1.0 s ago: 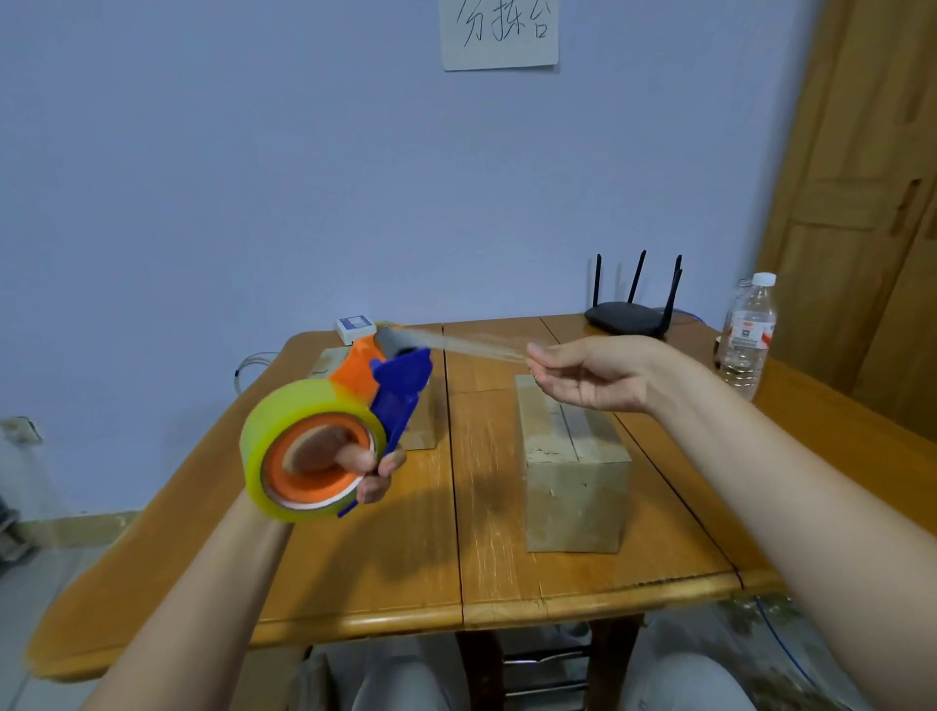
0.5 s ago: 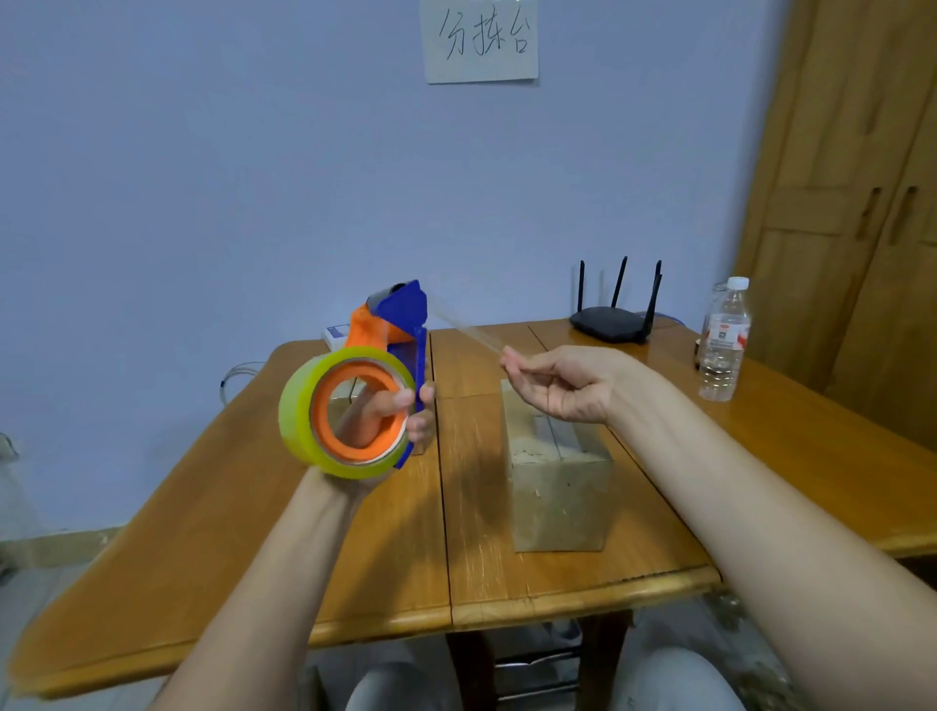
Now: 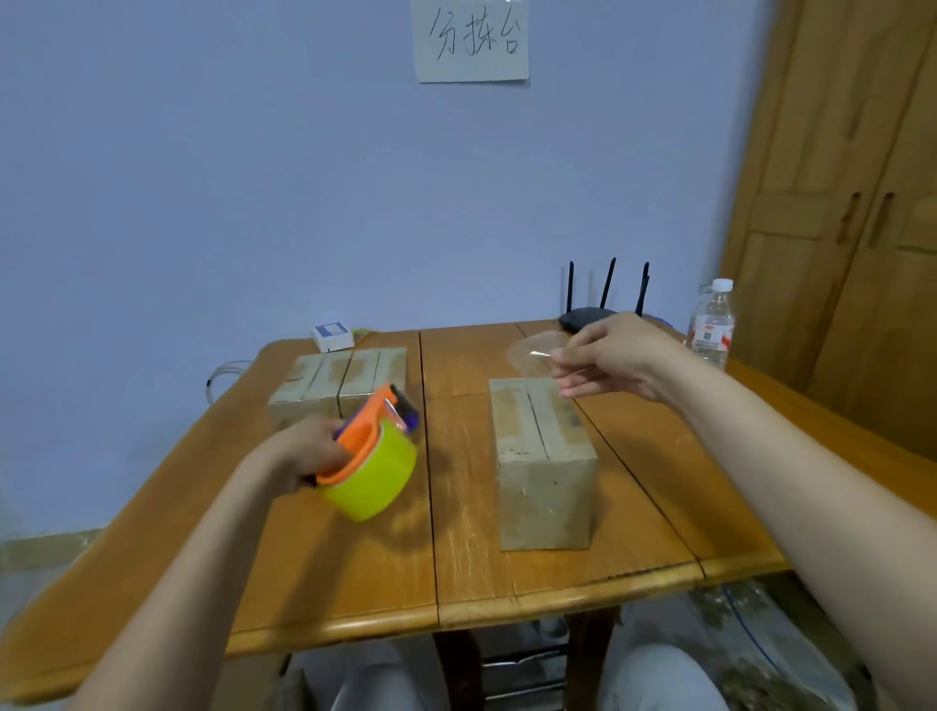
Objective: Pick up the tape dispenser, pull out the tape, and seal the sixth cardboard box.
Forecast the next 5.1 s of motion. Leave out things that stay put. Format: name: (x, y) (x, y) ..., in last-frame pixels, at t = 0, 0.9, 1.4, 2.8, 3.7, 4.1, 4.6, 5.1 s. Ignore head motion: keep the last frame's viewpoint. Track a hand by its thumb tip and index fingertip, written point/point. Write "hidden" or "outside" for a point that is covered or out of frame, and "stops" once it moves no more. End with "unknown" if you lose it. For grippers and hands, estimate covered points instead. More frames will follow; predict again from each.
orange and blue tape dispenser with yellow roll: (369, 454) (400, 509) stops
strip of clear tape: (536, 353) (517, 359) (503, 374) (527, 367) (532, 413) (538, 416) (543, 443) (542, 442)
left hand: (353, 465)/(352, 467) (510, 356)/(505, 348) (463, 390)/(466, 400) (477, 310)/(519, 326) (485, 430)/(492, 425) (488, 432)/(484, 440) (488, 452)/(484, 457) (488, 451)/(477, 462)
right hand: (557, 361)/(560, 363) (526, 352)/(527, 363) (546, 360)/(551, 376) (516, 336)/(497, 323) (581, 400)/(585, 391) (590, 413)/(587, 415) (599, 442)/(612, 427) (595, 436)/(607, 429)

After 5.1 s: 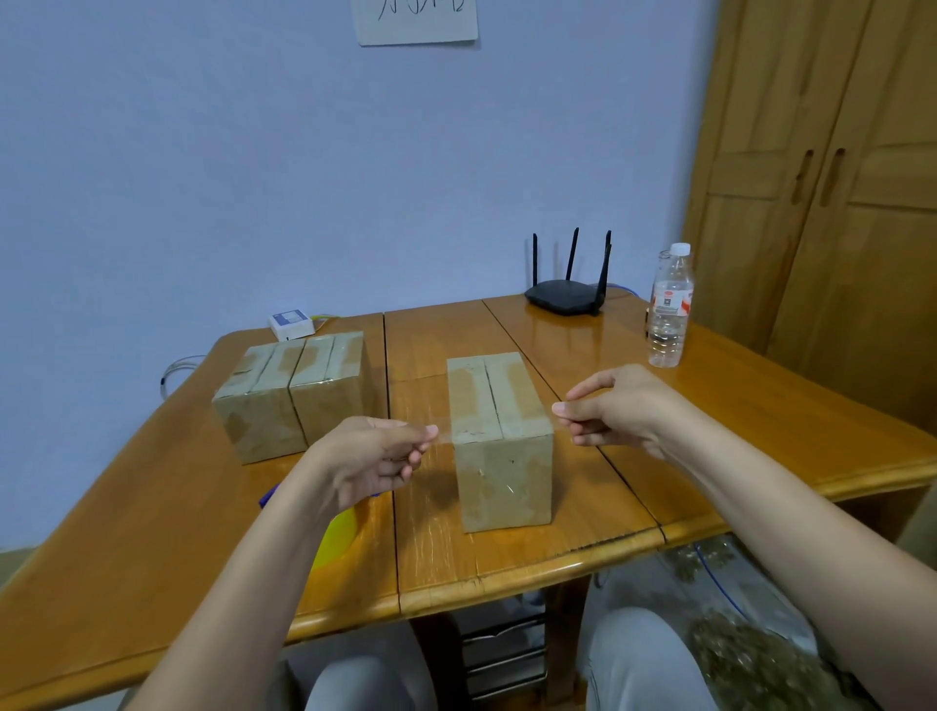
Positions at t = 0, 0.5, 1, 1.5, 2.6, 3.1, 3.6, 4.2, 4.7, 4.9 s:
larger taped cardboard box: (499, 441) (499, 441) (499, 441) (499, 441) (499, 441) (499, 441) (434, 376) (398, 372) (500, 347) (579, 354)
small taped cardboard box: (329, 383) (329, 383) (329, 383) (329, 383) (329, 383) (329, 383) (329, 383) (329, 383) (422, 349) (502, 362)
small taped cardboard box: (259, 399) (259, 399) (259, 399) (259, 399) (259, 399) (259, 399) (259, 399) (265, 393) (364, 360) (429, 373)
left hand: (441, 434)/(431, 446) (444, 451)/(438, 463) (454, 463)/(460, 469) (494, 439)/(492, 430) (459, 439)/(446, 395) (438, 421)/(443, 394) (407, 346)/(399, 339) (250, 380)/(235, 382) (358, 340)/(337, 366) (423, 351)/(375, 364)
right hand: (551, 411)/(564, 403) (551, 428)/(556, 425) (548, 449)/(558, 457) (489, 434)/(483, 419) (543, 431)/(543, 396) (557, 399)/(541, 386) (467, 340)/(476, 327) (424, 351)/(431, 339) (532, 321)/(529, 308) (607, 318)/(606, 305)

